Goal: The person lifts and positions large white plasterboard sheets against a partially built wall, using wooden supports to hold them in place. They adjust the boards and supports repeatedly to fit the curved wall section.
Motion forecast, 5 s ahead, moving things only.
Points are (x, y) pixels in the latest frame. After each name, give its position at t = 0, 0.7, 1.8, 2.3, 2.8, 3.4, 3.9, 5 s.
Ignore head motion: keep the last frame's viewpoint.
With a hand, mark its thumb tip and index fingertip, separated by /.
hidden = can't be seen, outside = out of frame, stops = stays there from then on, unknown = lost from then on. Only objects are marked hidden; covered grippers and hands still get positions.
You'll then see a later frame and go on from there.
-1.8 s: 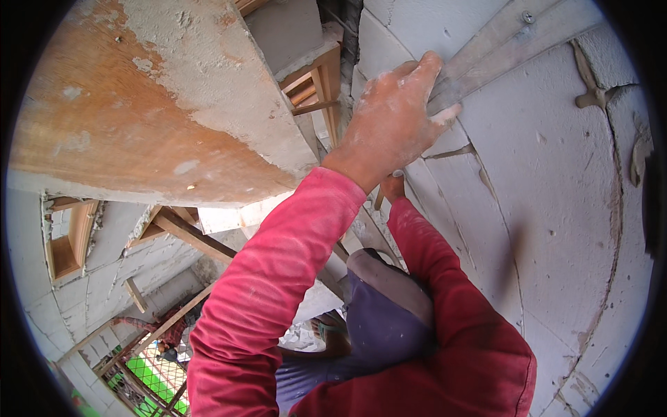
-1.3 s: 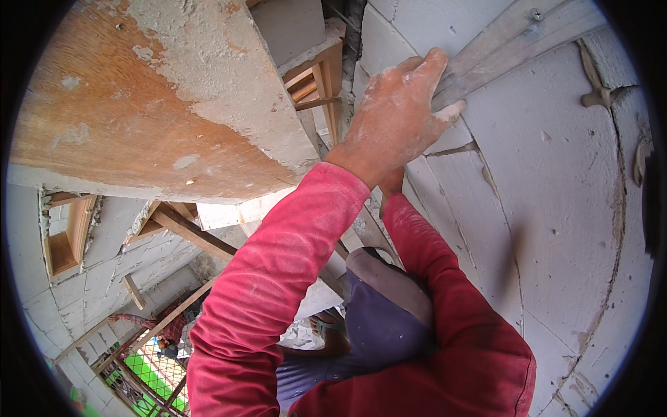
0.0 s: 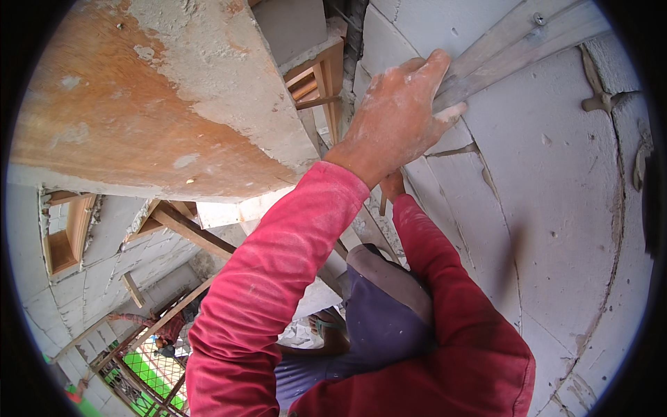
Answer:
claw hammer with wooden handle: (384, 202) hidden (396, 185) (407, 211) (557, 385) hidden hidden hidden
left hand: (461, 110)/(434, 62) (452, 109)/(435, 62) (473, 98)/(437, 57) (464, 103)/(430, 54) unknown
right hand: (379, 161)/(383, 163) (380, 162)/(385, 160) (387, 183)/(394, 181) (395, 203)/(402, 193) (490, 309)/(503, 285) unknown

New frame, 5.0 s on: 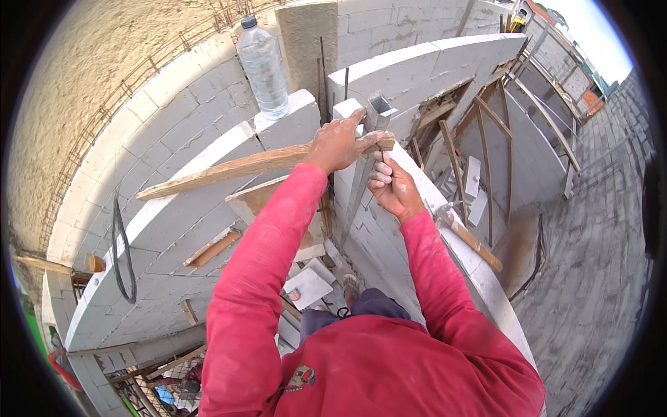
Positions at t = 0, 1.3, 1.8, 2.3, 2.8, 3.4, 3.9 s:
thin tie wire: (381, 154) (383, 160) (384, 153) (386, 154) (366, 99) (324, 73) (322, 70)
left hand: (378, 137)/(359, 116) (372, 136)/(355, 126) (373, 135)/(356, 124) (377, 136)/(358, 125) (353, 119)/(350, 107) (312, 55)/(311, 57) (318, 68)/(318, 70)
right hand: (392, 151)/(376, 153) (397, 158)/(386, 159) (391, 151)/(393, 167) (390, 159)/(394, 162) (371, 79)/(372, 86) (334, 83)/(343, 84) (323, 63)/(323, 62)

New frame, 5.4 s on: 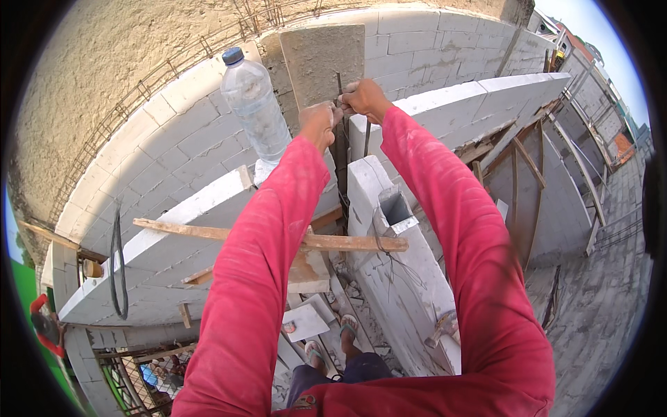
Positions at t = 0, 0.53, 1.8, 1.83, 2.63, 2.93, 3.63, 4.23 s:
thin tie wire: (339, 106) (337, 102) (383, 128) (388, 141) (409, 261) (416, 258) (410, 265) (403, 274)
left hand: (334, 109)/(333, 106) (329, 101)/(332, 99) (387, 189)/(371, 171) (391, 208)/(371, 180) (408, 235)/(376, 208) (408, 233)/(378, 206) (408, 231)/(380, 205) (356, 269)/(336, 240)
right hand: (339, 100)/(339, 101) (340, 98)/(340, 100) (388, 67)/(391, 54) (399, 81)/(401, 66) (406, 229)/(405, 206) (405, 229)/(403, 207) (406, 230)/(403, 205) (467, 303)/(478, 286)

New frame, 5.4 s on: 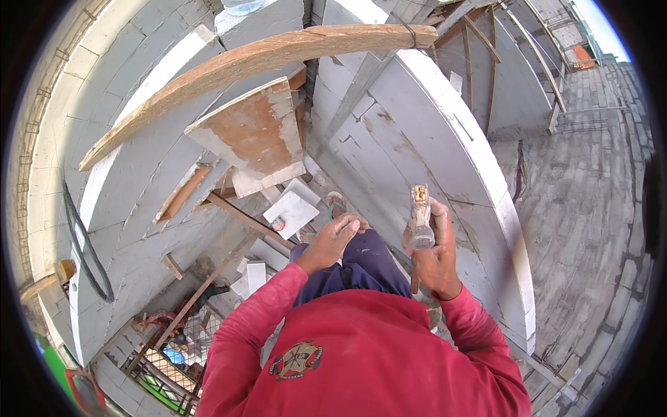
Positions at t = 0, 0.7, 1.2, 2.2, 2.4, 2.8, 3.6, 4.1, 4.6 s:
claw hammer with wooden handle: (420, 229) (326, 188) (331, 165) (315, 139) stops
left hand: (354, 223)/(359, 222) (310, 196)/(307, 186) (342, 129)/(329, 112) (294, 138)/(291, 136) (299, 140)/(295, 139) (343, 130)/(331, 118) (346, 115)/(326, 97) stops
right hand: (413, 230)/(419, 200) (346, 181)/(344, 183) (346, 167)/(347, 168) (331, 145)/(334, 143) stops

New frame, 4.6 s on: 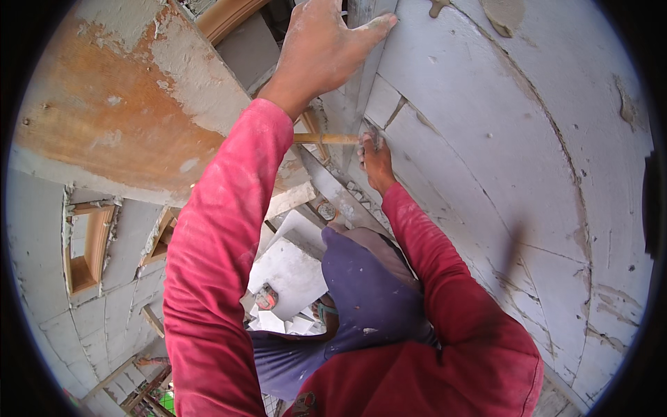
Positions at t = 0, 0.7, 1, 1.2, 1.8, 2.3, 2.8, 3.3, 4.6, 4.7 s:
left hand: (384, 21)/outside (384, 19)/outside (388, 17)/outside (395, 18)/outside (388, 20)/outside (391, 21)/outside (402, 25)/outside (391, 21)/outside (389, 24)/(361, 14) (391, 27)/(359, 20)
right hand: (365, 135)/(363, 138) (365, 134)/(364, 139) (360, 135)/(360, 140) (354, 135)/(355, 139) (354, 139)/(352, 145) (357, 139)/(358, 145) (360, 138)/(357, 144) (364, 138)/(357, 144) (361, 141)/(352, 147) (361, 141)/(351, 146)

